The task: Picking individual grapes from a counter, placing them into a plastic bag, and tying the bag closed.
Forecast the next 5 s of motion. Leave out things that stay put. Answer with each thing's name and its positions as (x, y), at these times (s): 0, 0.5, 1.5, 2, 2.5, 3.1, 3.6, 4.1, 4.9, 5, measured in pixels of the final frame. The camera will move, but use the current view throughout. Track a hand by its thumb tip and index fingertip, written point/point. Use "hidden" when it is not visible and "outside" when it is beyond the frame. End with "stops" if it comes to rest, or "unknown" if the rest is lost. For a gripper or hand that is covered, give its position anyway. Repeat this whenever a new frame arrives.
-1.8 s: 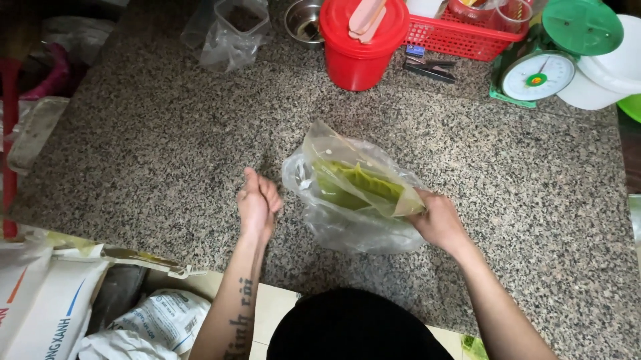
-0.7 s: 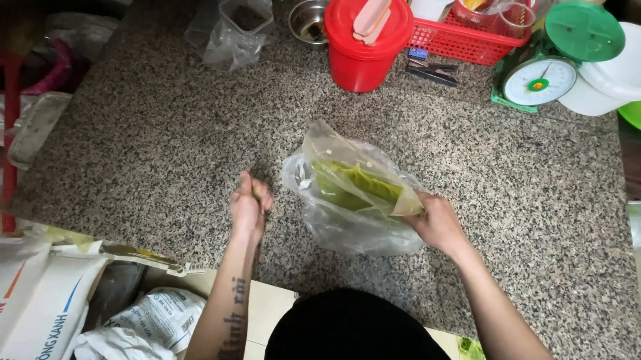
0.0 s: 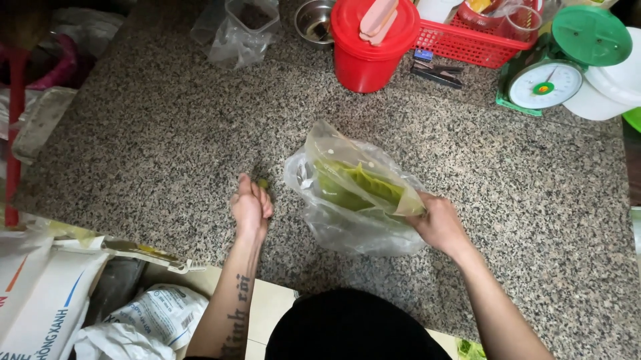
small green ball: hidden (247, 206) (255, 196) stops
left hand: (238, 172)/(252, 201) (229, 189)/(244, 199) (247, 191)/(248, 171) (321, 183)/(340, 176) (315, 182)/(315, 182) (332, 169)/(342, 165) (307, 181)/(307, 181) (313, 185)/(315, 178) (316, 187)/(310, 183) (318, 182)/(318, 180)
right hand: (398, 220)/(399, 205) (396, 220)/(400, 204) (402, 222)/(401, 206) (407, 220)/(398, 198) (407, 221)/(396, 196) (414, 218)/(403, 197) (410, 213)/(396, 192) (403, 213)/(394, 192) stops

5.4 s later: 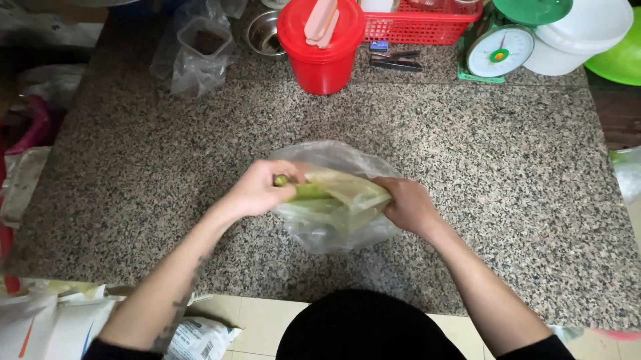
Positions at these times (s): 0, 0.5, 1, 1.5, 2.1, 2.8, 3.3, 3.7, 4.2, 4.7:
small green ball: (280, 181) (224, 195) (232, 205) (238, 212) (233, 210) (227, 208) (227, 208) hidden hidden hidden
left hand: (292, 193)/(304, 184) (217, 181)/(234, 184) (209, 186)/(227, 215) (225, 202)/(243, 202) (203, 197)/(228, 221) (203, 209)/(222, 231) (197, 217)/(217, 228) (219, 205)/(225, 198) (230, 194)/(221, 196) (226, 171)/(236, 157)

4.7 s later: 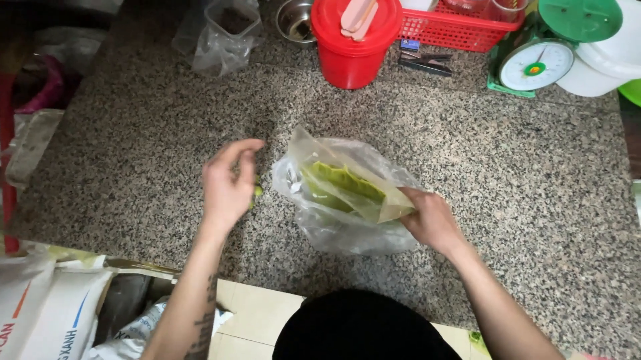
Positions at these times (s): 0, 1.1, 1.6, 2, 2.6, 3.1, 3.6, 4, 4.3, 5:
small green ball: hidden hidden hidden hidden hidden (296, 173) (281, 156) (267, 142) (261, 183) (265, 195)
left hand: (247, 156)/(260, 143) (317, 189)/(305, 180) (294, 182)/(299, 179) (310, 180)/(298, 191) (312, 182)/(305, 179) (303, 183)/(302, 180) (307, 186)/(311, 179) (274, 145)/(285, 124) (253, 172)/(266, 168) (249, 166)/(270, 182)

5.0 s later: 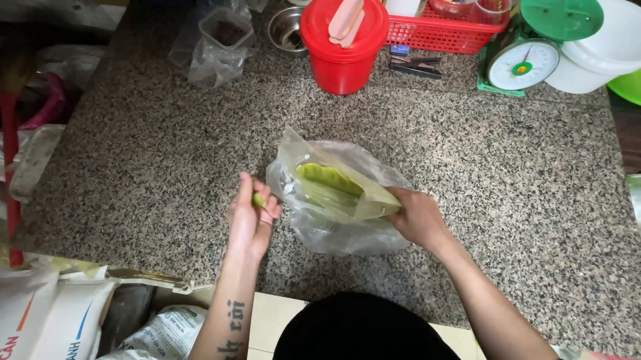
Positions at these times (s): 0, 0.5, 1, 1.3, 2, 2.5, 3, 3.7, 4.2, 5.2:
small green ball: (258, 200) (261, 190) (251, 181) (251, 181) (251, 181) (251, 181) (251, 181) (251, 181) (251, 181) hidden
left hand: (243, 172)/(263, 187) (251, 184)/(267, 177) (239, 180)/(250, 209) (257, 179)/(271, 177) (240, 180)/(253, 212) (243, 196)/(258, 207) (248, 201)/(256, 196) (220, 184)/(233, 186) (244, 189)/(243, 174) (284, 180)/(285, 186)
right hand: (387, 213)/(381, 193) (388, 214)/(381, 193) (384, 215)/(380, 194) (385, 216)/(380, 194) (385, 217)/(379, 194) (384, 215)/(379, 194) (384, 217)/(379, 195) (383, 218)/(379, 197) (384, 223)/(381, 200) (376, 215)/(368, 195)

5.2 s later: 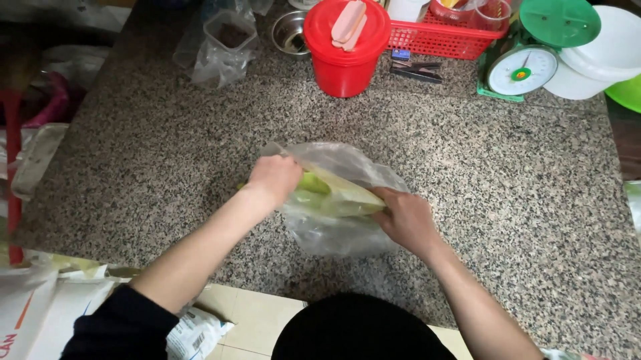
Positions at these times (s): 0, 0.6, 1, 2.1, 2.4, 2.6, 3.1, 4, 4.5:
small green ball: hidden hidden hidden hidden hidden (282, 165) (273, 172) (259, 184) hidden
left hand: (284, 180)/(285, 186) (299, 184)/(302, 172) (284, 182)/(286, 182) (298, 191)/(296, 184) (302, 179)/(305, 170) (275, 156)/(287, 143) (288, 170)/(297, 159) (256, 169)/(264, 165) (223, 173)/(242, 206)

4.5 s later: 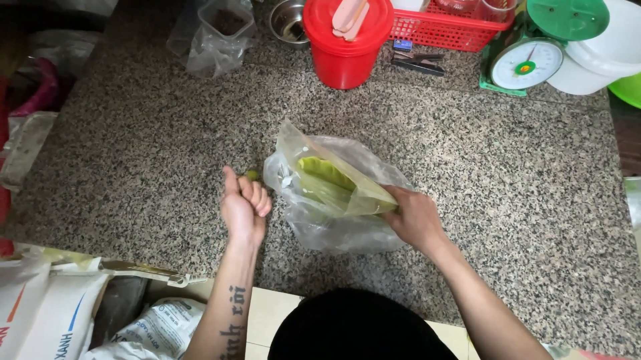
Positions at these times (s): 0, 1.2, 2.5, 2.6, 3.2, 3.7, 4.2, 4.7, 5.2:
clear plastic bag with green contents: (337, 190) (362, 187) (381, 179) stops
small green ball: hidden hidden (302, 208) (306, 207) (330, 195) hidden hidden hidden (335, 190)
left hand: (221, 166)/(241, 201) (221, 187)/(245, 217) (292, 185)/(307, 199) (288, 180)/(301, 211) (331, 184)/(338, 183) (439, 238)/(439, 180) (383, 182)/(380, 127) (400, 168)/(398, 120) (300, 134)/(298, 104)
right hand: (381, 213)/(378, 193) (390, 217)/(394, 213) (343, 195)/(337, 193) (340, 198)/(334, 197) (354, 177)/(329, 180) (377, 155)/(332, 143) (372, 149)/(337, 140) (368, 164)/(302, 170) (345, 167)/(313, 164)

